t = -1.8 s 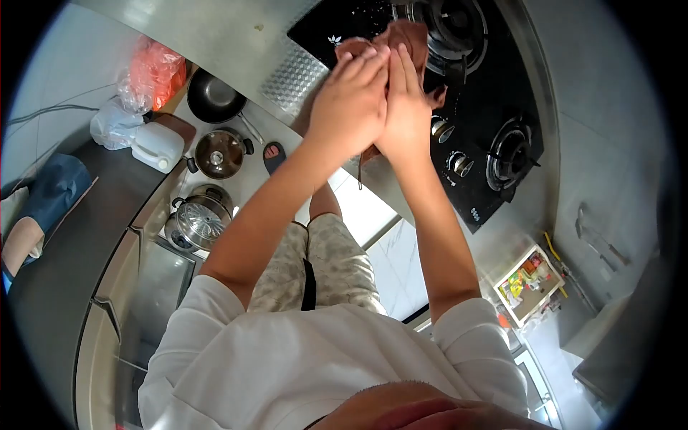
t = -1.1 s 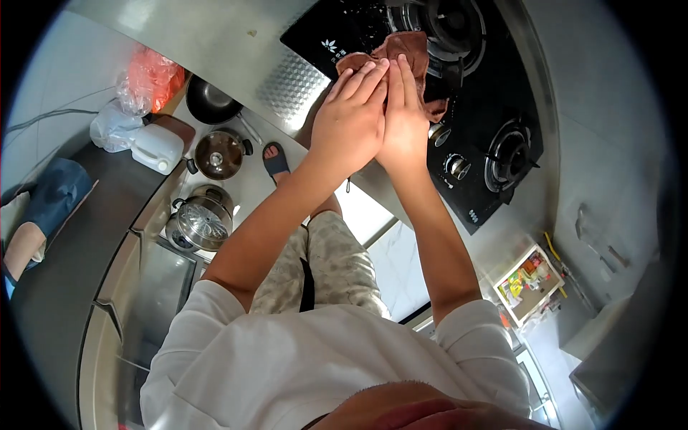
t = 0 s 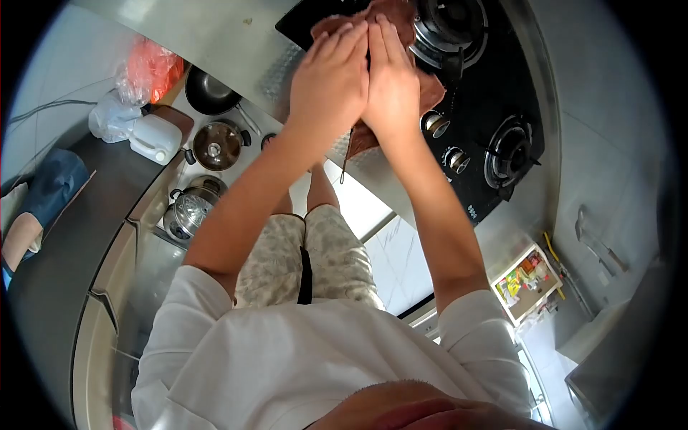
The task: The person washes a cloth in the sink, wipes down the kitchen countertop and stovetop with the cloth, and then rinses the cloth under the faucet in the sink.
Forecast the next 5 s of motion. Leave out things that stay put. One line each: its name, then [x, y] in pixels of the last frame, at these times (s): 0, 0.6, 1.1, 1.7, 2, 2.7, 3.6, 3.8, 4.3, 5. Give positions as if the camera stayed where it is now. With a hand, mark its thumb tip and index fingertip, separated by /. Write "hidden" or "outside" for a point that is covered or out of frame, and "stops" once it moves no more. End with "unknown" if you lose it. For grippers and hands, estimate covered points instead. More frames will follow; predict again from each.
brown cleaning cloth: [387, 62] [379, 60] [342, 64] [370, 58] [380, 33] outside [282, 25] outside [353, 52] outside
left hand: [362, 62]/[369, 31] [355, 51]/[366, 19] [342, 4]/outside [337, 36]/[351, 7] [303, 48]/[321, 29] [283, 103]/[302, 75] [280, 140]/[299, 120] [271, 150]/[288, 132] [278, 168]/[292, 148] [266, 182]/[277, 163]
right hand: [362, 62]/[376, 24] [354, 50]/[373, 12] outside [335, 37]/outside outside outside [309, 29]/[289, 12] outside [346, 85]/[348, 49] [291, 3]/outside

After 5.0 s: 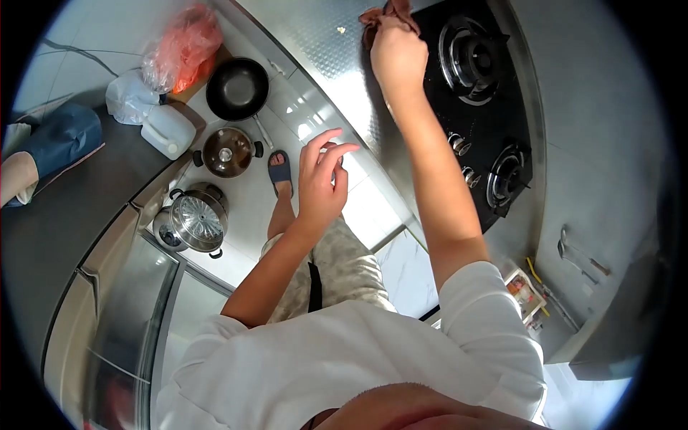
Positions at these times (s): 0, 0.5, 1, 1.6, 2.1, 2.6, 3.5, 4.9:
brown cleaning cloth: [387, 19] [366, 16] [366, 75] [372, 38] [419, 102] [427, 91] [414, 104] [388, 124]
left hand: [335, 167]/[354, 149] [307, 156]/[326, 136] [332, 125]/[353, 103] [347, 139]/[366, 119] [351, 136]/[372, 118] [368, 137]/[391, 121] [377, 151]/[401, 135] [346, 168]/[358, 140]
right hand: [382, 27]/[385, 23] outside [366, 107]/[364, 93] [380, 45]/[381, 32] [433, 116]/[431, 105] [423, 109]/[424, 96] [415, 127]/[413, 110] [391, 158]/[393, 128]

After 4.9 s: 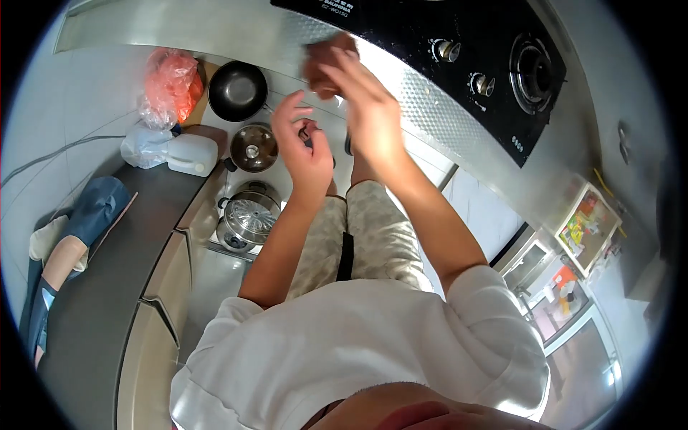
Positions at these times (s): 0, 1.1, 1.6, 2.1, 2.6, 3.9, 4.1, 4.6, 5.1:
brown cleaning cloth: [327, 64] [385, 84] [466, 131] [530, 196] [538, 213] [534, 202] [536, 187] [543, 227] [523, 299]
left hand: [314, 128]/[307, 96] [381, 149]/[389, 123] [429, 175]/[442, 155] [480, 208]/[496, 198] [514, 249]/[525, 246] [535, 226]/[544, 229] [535, 223]/[546, 226] [530, 233]/[539, 234] [527, 284]/[529, 285]
right hand: [353, 98]/[332, 66] [391, 115]/[386, 90] [465, 146]/[469, 131] [528, 204]/[532, 196] [529, 221]/[537, 214] [528, 203]/[544, 193] [532, 186]/[544, 181] [548, 229]/[551, 219] [524, 307]/[532, 295]

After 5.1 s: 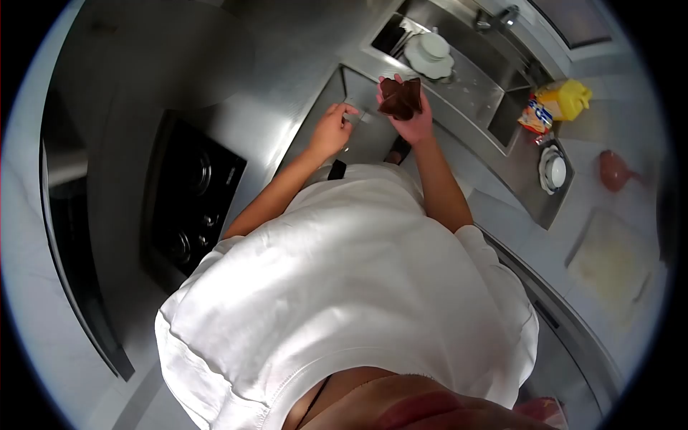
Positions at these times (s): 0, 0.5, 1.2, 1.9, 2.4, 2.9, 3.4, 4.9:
brown cleaning cloth: [400, 98] [469, 91] [476, 70] [483, 56] [477, 56] [486, 49] [497, 54] [481, 61]
left hand: [347, 124]/[356, 112] [457, 92]/[465, 87] [484, 28]/[488, 18] [484, 56]/[477, 51] [484, 42]/[479, 44] [498, 43]/[492, 40] [500, 52]/[495, 51] [478, 66]/[479, 56]
right hand: [422, 86]/[397, 75] [479, 81]/[473, 89] [492, 66]/[477, 65] [485, 54]/[474, 47] [479, 51]/[481, 49] [494, 51]/[494, 50] [498, 57]/[501, 54] [500, 52]/[496, 56]

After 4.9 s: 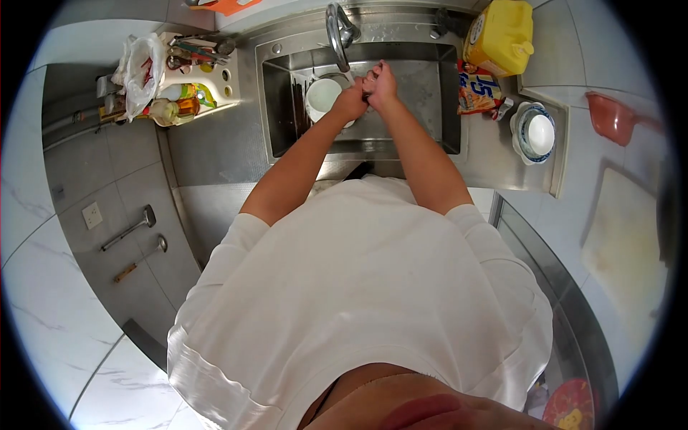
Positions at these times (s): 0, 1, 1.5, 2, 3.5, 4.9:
brown cleaning cloth: [367, 92] [369, 80] [374, 86] [358, 78] [357, 86] [356, 90]
left hand: [369, 98]/[363, 84] [375, 68]/[376, 68] [382, 70]/[377, 73] [369, 65]/[363, 71] [366, 61]/[368, 64] [372, 60]/[376, 73]
right hand: [380, 58]/[377, 72] [375, 70]/[359, 70] [371, 85]/[372, 92] [350, 93]/[362, 85] [355, 82]/[347, 81] [335, 95]/[345, 98]

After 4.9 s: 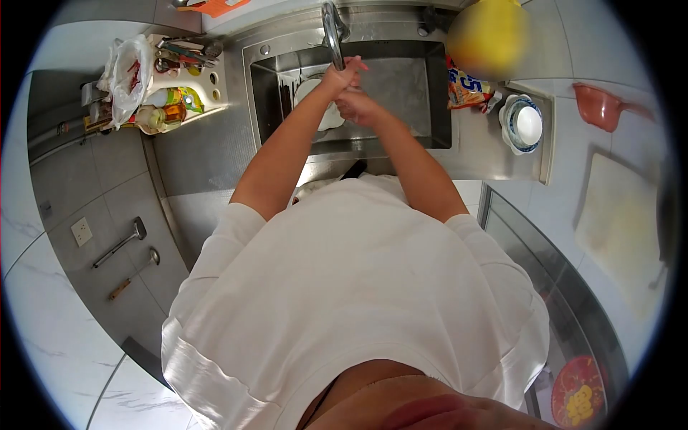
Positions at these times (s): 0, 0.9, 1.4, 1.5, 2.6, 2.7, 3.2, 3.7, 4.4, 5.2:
left hand: [365, 58]/[368, 71] [370, 63]/[365, 73] [357, 57]/[357, 66] [357, 60]/[358, 66] [352, 57]/[351, 71] [346, 52]/[350, 67] [350, 59]/[352, 72] [346, 55]/[350, 67] [355, 61]/[355, 78] [337, 70]/[344, 75]
right hand: [329, 94]/[339, 97] [335, 97]/[340, 98] [333, 96]/[334, 95] [341, 91]/[335, 90] [345, 91]/[339, 89] [346, 88]/[340, 88] [334, 97]/[341, 88] [349, 82]/[341, 84] [336, 99]/[335, 95] [347, 103]/[355, 91]

